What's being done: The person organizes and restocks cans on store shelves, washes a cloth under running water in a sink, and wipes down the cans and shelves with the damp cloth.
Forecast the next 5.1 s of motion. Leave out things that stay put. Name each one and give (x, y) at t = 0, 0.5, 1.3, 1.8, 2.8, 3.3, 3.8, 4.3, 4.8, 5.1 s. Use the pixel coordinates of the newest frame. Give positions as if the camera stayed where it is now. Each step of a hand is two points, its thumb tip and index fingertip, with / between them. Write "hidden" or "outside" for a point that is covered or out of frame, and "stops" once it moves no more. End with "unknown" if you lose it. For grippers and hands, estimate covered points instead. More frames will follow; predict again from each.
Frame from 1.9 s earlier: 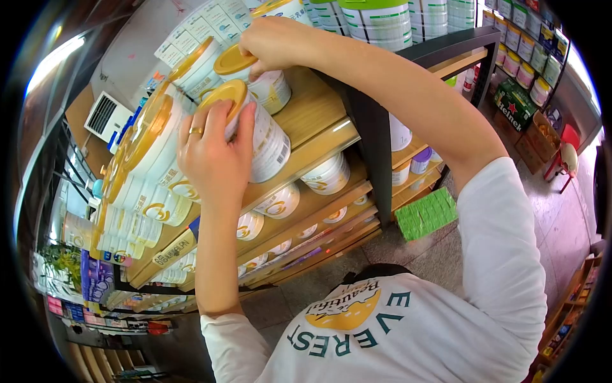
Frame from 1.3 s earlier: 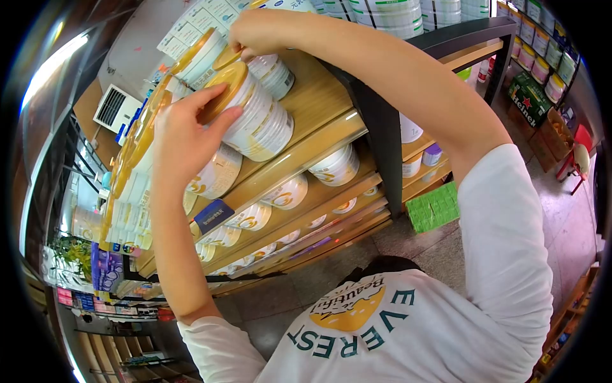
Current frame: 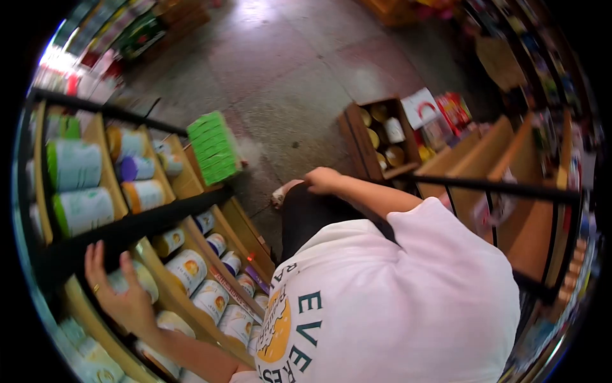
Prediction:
small white formula can with gold lid: (393, 130) (393, 130) (389, 126) (365, 98) hidden (78, 263) (76, 278) (62, 298) hidden hidden
left hand: (117, 257)/(98, 244) (342, 190)/(334, 177) (347, 178)/(342, 177) (349, 143)/(343, 139) unknown
right hand: (311, 189)/(309, 185) (394, 187)/(395, 187) (383, 130)/(398, 124) (375, 84)/(359, 97) unknown

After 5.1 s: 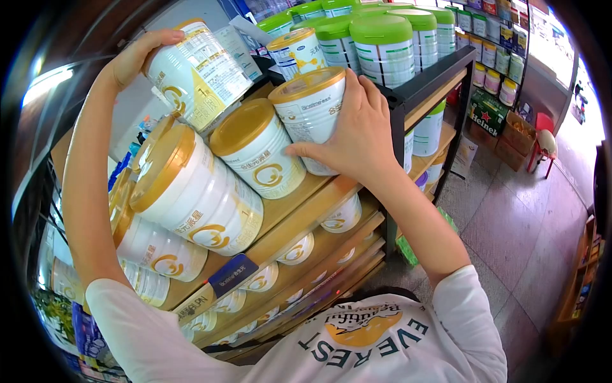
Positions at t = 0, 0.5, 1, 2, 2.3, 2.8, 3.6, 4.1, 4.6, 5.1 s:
small white formula can with gold lid: (198, 76) (208, 65) (224, 63) (225, 66) (230, 67) (234, 69) (229, 73) (237, 69) (235, 70) (233, 75)
left hand: (176, 34)/(182, 41) (184, 21)/(190, 29) (208, 20)/(207, 27) (205, 28)/(213, 21) (219, 36)/(223, 22) (216, 36)/(227, 19) (202, 120)/(202, 110) (210, 122)/(215, 121) (216, 124)/(218, 119) (219, 121)/(222, 105)
right hand: (300, 144)/(354, 72) (333, 148)/(334, 71) (337, 110)/(330, 59) (320, 103)/(316, 80) (324, 85)/(323, 71) (321, 64)/(321, 58) (222, 72)/(241, 1) (234, 70)/(251, 18) (243, 60)/(240, 38) (243, 65)/(241, 45)

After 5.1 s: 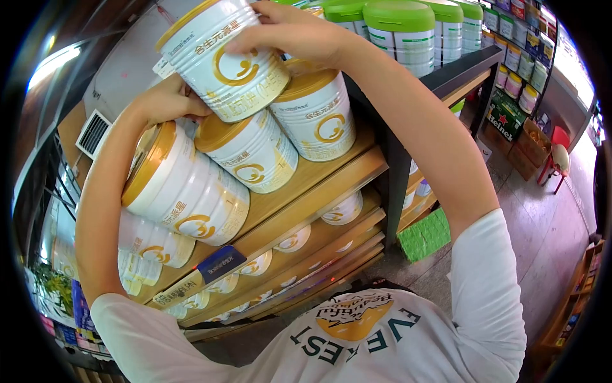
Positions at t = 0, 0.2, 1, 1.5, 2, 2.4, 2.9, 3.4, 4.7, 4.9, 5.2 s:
small white formula can with gold lid: hidden hidden (197, 111) (188, 102) stops
yellow-lidded can with yellow and blue label: (303, 32) (303, 32) (303, 32) (306, 37) (329, 29) (467, 30) (433, 348) outside outside (447, 372) (452, 358)
left hand: (211, 108)/(217, 90) (212, 109)/(218, 89) (202, 104)/(208, 96) (101, 148)/(107, 137) (89, 178)/(90, 151) (382, 238)/(324, 157) (421, 347)/(448, 323) outside outside outside (435, 373)/(469, 353)
right hand: (227, 52)/(236, 27) (290, 97)/(283, 41) outside (290, 27)/(288, 6) (316, 15)/outside (505, 46)/outside (428, 377)/(476, 361) unknown

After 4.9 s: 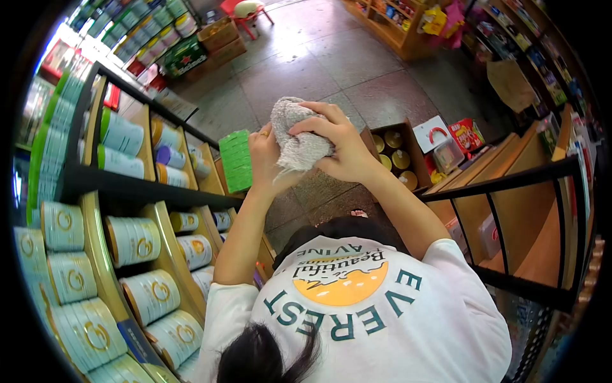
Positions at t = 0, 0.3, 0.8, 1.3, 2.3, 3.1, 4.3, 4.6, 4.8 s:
yellow-lidded can with yellow and blue label: (295, 144) (270, 141) (218, 151) (177, 107) (139, 254) (147, 268) (35, 174) (38, 185) (45, 185)
gray cleaning cloth: (299, 136) (300, 168) (226, 135) (218, 85) (40, 150) (58, 183) (177, 81) (242, 95) (248, 98)
left hand: (314, 161)/(301, 130) (282, 160)/(250, 121) (233, 150)/(216, 129) (193, 109)/(162, 105) (140, 235)/(124, 267) (140, 255)/(131, 287) unknown
right hand: (316, 159)/(295, 132) (311, 177)/(294, 171) (220, 119)/(222, 90) (194, 73)/(196, 69) unknown

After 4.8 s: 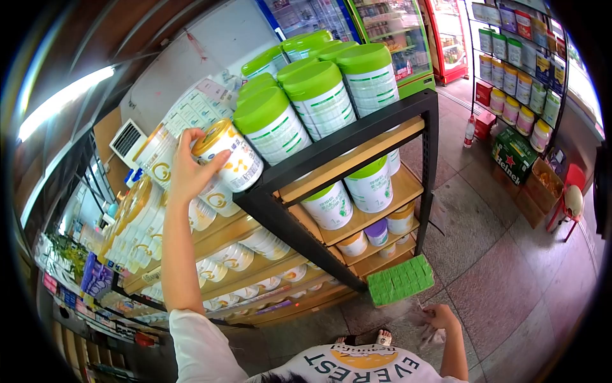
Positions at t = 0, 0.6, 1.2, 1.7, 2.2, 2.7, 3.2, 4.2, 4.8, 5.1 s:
yellow-lidded can with yellow and blue label: (229, 155) (225, 158) (169, 200) (199, 164) (189, 126) (204, 124) (229, 144) hidden hidden hidden
gray cleaning cloth: (428, 326) (402, 335) (352, 365) (380, 368) (384, 357) (388, 354) (392, 355) outside hidden hidden
left hand: (223, 154)/(202, 136) (212, 159)/(206, 121) (222, 161)/(224, 108) (220, 139)/(212, 96) (200, 101)/(201, 70) (213, 108)/(209, 77) (226, 129)/(234, 106) outside outside (266, 372)/(271, 370)
right hand: (424, 320)/(424, 310) (403, 331)/(406, 321) (353, 364)/(361, 353) (381, 366)/(388, 356) (386, 355)/(390, 344) (387, 352)/(394, 340) (391, 353)/(396, 343) outside unknown

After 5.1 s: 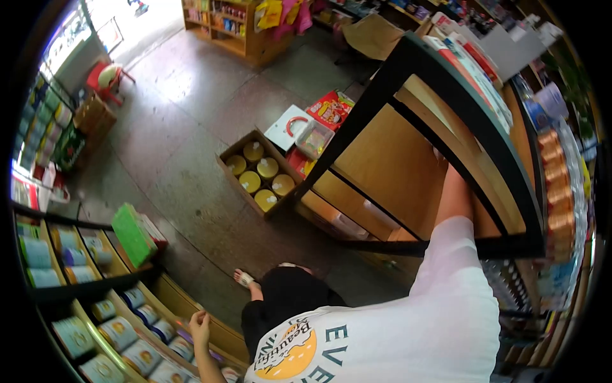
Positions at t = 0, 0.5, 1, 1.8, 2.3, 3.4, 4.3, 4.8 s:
gray cleaning cloth: (439, 153) (371, 139) (295, 268) (186, 352) outside hidden hidden hidden
left hand: (207, 314)/(206, 311) (255, 344)/(251, 341) (253, 375)/(247, 371) outside outside unknown
right hand: (445, 128)/(451, 124) (379, 147)/(379, 132) (294, 258)/(288, 251) (171, 338)/(170, 333) outside unknown

